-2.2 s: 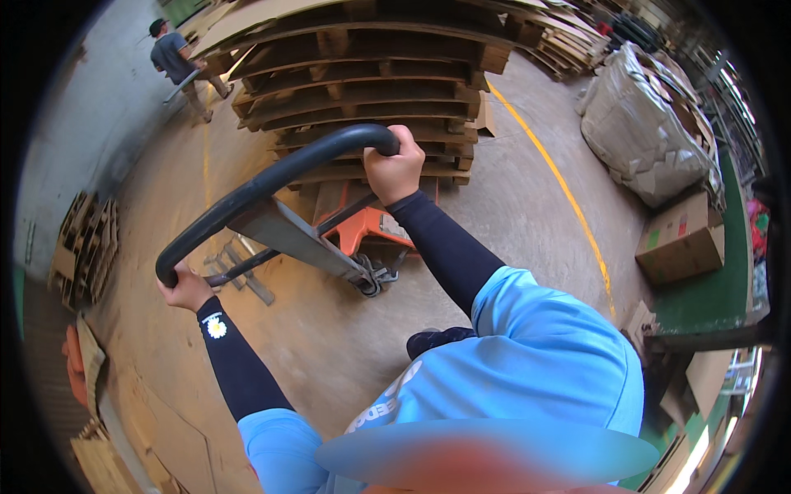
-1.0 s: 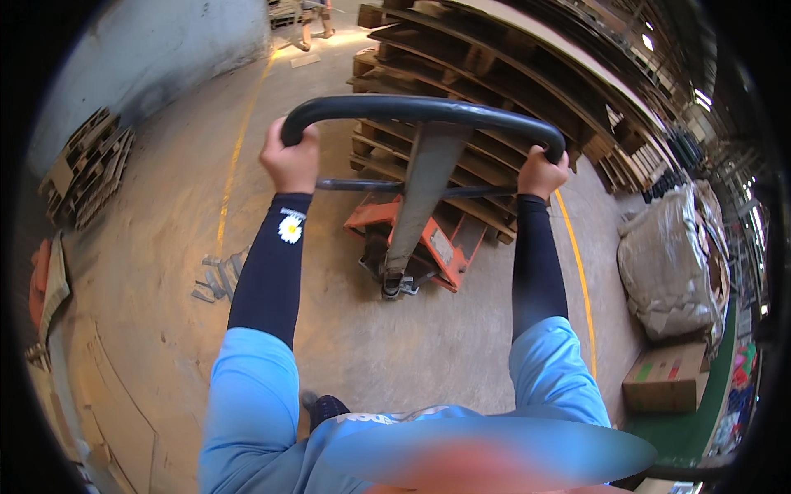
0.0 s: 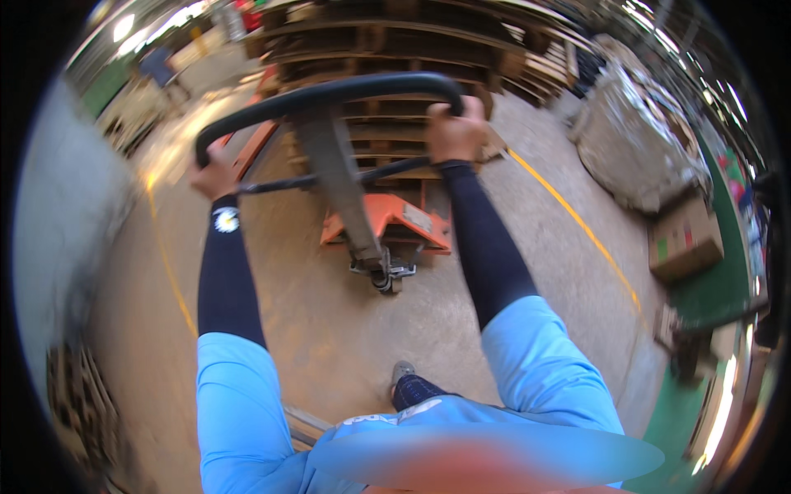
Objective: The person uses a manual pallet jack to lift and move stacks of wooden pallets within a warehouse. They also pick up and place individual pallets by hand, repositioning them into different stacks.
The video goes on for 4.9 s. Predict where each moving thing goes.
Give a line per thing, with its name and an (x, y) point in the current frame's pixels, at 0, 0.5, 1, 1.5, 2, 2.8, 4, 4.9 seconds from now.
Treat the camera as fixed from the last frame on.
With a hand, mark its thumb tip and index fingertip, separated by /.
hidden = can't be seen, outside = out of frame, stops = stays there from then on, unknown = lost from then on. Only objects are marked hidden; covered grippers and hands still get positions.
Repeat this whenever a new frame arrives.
orange manual pallet jack: (381, 220) (492, 255) (457, 287) (419, 289) (428, 280) (463, 306) (629, 295) (671, 343)
tall stack of wooden pallets topped with cardboard: (389, 64) (509, 111) (471, 124) (432, 154) (456, 164) (482, 182) (637, 193) (708, 209)
left hand: (209, 145)/(205, 144) (209, 166)/(209, 168) (242, 221)/(232, 222) (250, 267)/(238, 267) (275, 291)/(260, 294) (305, 374)/(292, 370) (643, 388)/(643, 393) (675, 364)/(673, 373)
right hand: (445, 104)/(453, 103) (499, 158)/(517, 157) (524, 141)/(530, 137) (463, 163)/(469, 157) (425, 185)/(430, 182) (482, 293)/(483, 285) (651, 301)/(646, 300) (657, 258)/(647, 257)

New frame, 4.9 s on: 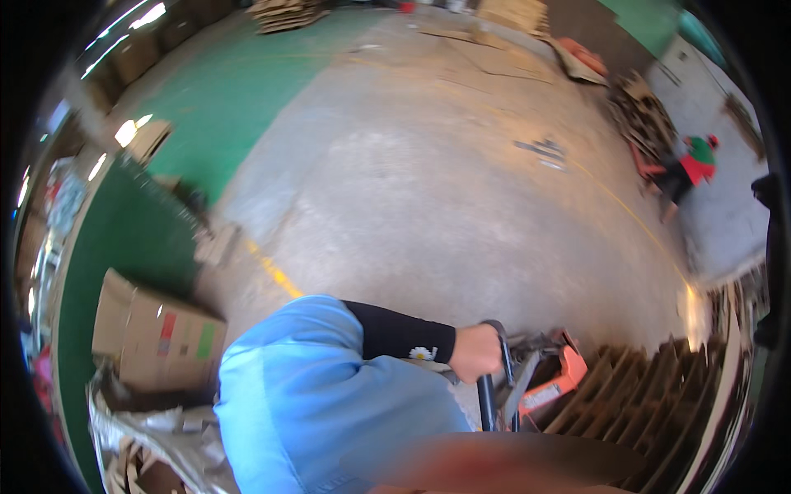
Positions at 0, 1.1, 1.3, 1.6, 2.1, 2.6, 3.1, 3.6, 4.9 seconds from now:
orange manual pallet jack: (556, 373) (574, 419) (593, 394) (602, 364) (527, 314) (522, 265) (532, 231) (490, 286) (594, 387)
tall stack of wooden pallets topped with cardboard: (655, 414) (656, 474) (670, 447) (674, 429) (635, 385) (642, 287) (656, 228) (610, 328) (710, 440)
left hand: (470, 378)/(476, 368) (663, 337)/(668, 339) (670, 289)/(676, 285) (574, 210)/(583, 205) (429, 257)/(439, 246) (439, 235)/(447, 237) (458, 215)/(470, 215) (400, 270)/(408, 268) (624, 136)/(634, 132)
right hand: (484, 474)/(492, 470) (631, 468)/(637, 461) (641, 432)/(642, 433) (530, 367)/(539, 367) (404, 360)/(419, 378) (396, 311)/(401, 332) (420, 271)/(420, 281) (377, 345)/(380, 351) (581, 476)/(595, 486)

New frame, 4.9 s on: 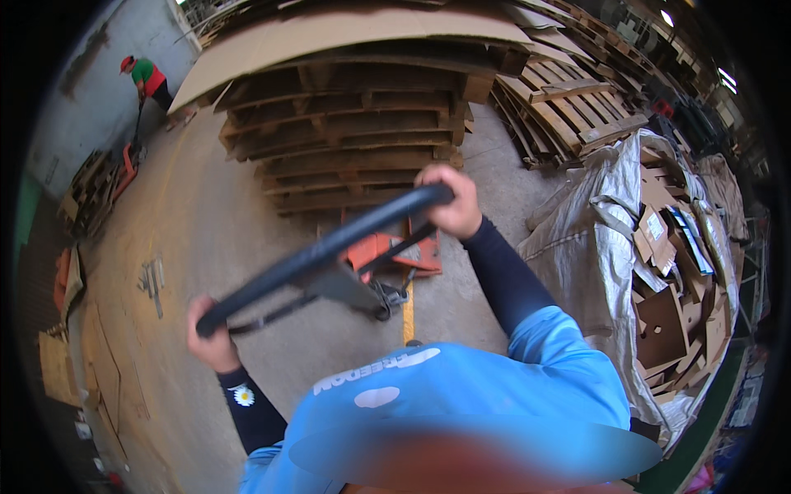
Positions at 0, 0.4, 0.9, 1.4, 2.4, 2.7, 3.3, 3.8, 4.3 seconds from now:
orange manual pallet jack: (373, 254) (357, 250) (336, 269) (327, 224) (251, 154) (251, 142) (260, 98) (316, 80) (339, 80)
tall stack of wooden pallets topped with cardboard: (352, 111) (339, 104) (316, 145) (324, 111) (270, 81) (246, 87) (255, 54) (291, 41) (297, 36)
left hand: (212, 315)/(203, 308) (238, 367)/(232, 374) (307, 378)/(295, 383) (196, 286)/(187, 276) (171, 145)/(170, 142) (199, 117)/(200, 115) (267, 61)/(265, 57) (320, 31)/(319, 28) (337, 28)/(338, 26)
right hand: (426, 207)/(427, 191) (464, 217)/(476, 219) (448, 162)/(459, 161) (356, 141)/(364, 129) (246, 124)/(246, 118) (229, 133)/(225, 127) (292, 74)/(290, 69) (384, 33)/(389, 31) (427, 30)/(434, 32)

